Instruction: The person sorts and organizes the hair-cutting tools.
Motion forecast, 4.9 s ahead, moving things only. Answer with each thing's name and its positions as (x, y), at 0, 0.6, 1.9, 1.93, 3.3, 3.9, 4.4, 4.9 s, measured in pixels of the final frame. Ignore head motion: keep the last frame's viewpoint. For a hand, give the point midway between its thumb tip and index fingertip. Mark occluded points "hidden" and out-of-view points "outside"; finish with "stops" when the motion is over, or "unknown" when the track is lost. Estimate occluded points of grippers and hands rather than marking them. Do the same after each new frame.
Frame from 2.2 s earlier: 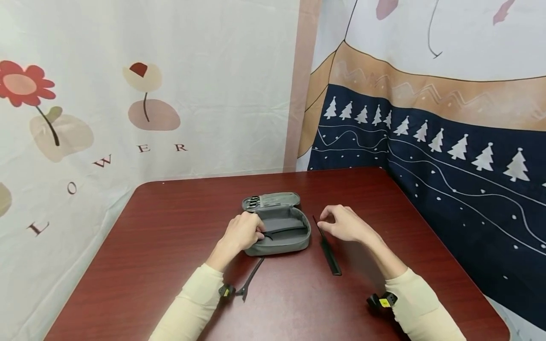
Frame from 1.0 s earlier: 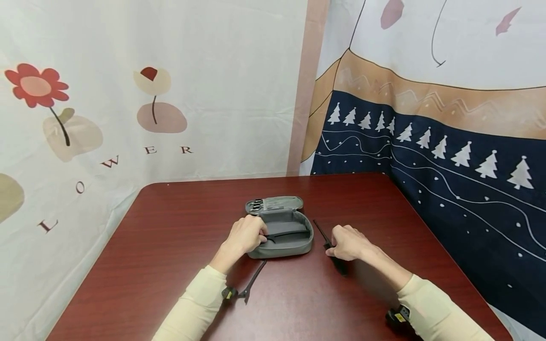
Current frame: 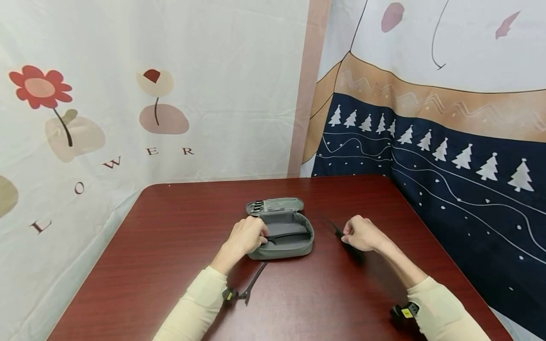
black tail comb: (342, 236) (338, 205) (304, 194) (304, 194) (291, 213) (290, 216) (292, 220) (285, 212)
left hand: (260, 240) (260, 241) (262, 236) (262, 234) (271, 211) (269, 217) (265, 216) (253, 214)
right hand: (337, 239) (332, 208) (300, 200) (300, 200) (290, 218) (289, 222) (293, 203) (304, 209)

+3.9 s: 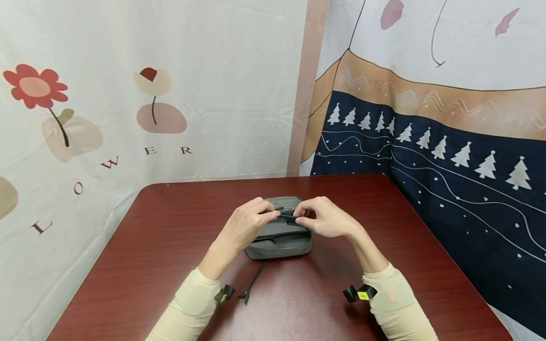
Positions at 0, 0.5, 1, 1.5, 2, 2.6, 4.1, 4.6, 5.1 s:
black tail comb: (289, 216) (291, 219) (284, 211) (281, 220) (282, 231) (284, 237) (284, 244) stops
left hand: (268, 216) (264, 216) (253, 214) (251, 221) (254, 232) (261, 241) (259, 245) (259, 246) (267, 235)
right hand: (288, 221) (292, 202) (303, 208) (303, 227) stops

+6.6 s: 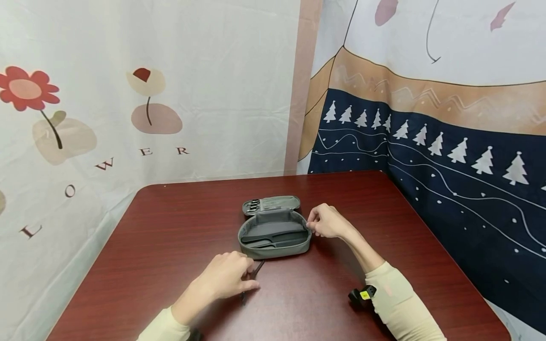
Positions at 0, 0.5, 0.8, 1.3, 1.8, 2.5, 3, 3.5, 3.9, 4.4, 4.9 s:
long black hair clip: (252, 278) (253, 279) (253, 277) (256, 244) (267, 213) (275, 206) (276, 207) (272, 208) (278, 211) (278, 214) (276, 210)
left hand: (244, 285) (235, 284) (236, 283) (244, 249) (258, 221) (267, 212) (266, 212) (263, 214) (265, 219) (266, 222) (271, 212)
right hand: (301, 227) (302, 227) (301, 227) (301, 226) (301, 226) (301, 226) (301, 226) (291, 204) (284, 209) (284, 215) (288, 207)

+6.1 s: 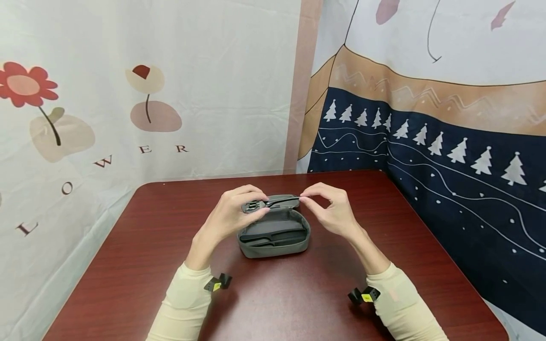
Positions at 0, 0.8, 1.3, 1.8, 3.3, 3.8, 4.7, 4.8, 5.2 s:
long black hair clip: (278, 201) (281, 201) (268, 196) (264, 197) (269, 216) (273, 222) (275, 225) stops
left hand: (260, 207) (259, 207) (247, 202) (242, 204) (253, 221) (255, 225) (255, 230) stops
right hand: (293, 200) (292, 194) (298, 187) (293, 204) (302, 227) stops

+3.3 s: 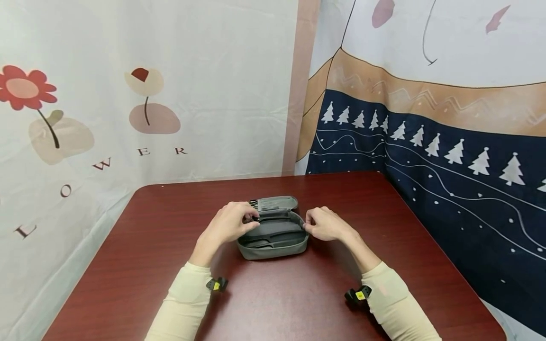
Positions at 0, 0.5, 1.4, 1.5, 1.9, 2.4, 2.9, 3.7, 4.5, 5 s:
long black hair clip: (267, 217) (271, 224) stops
left hand: (251, 223) (253, 227) (253, 231) (254, 231) (254, 232) (255, 231) (256, 228) (234, 193) (238, 206) (238, 203)

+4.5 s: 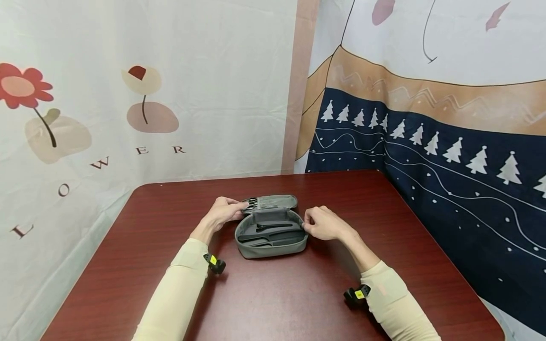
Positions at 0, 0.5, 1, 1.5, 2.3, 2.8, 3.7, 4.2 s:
left hand: (237, 205) (237, 202) (236, 196) (237, 196) (237, 200) (239, 204) (232, 224) (237, 230)
right hand: (299, 228) (300, 227) (299, 227) (298, 226) (287, 190) (288, 196) (293, 217) (293, 219)

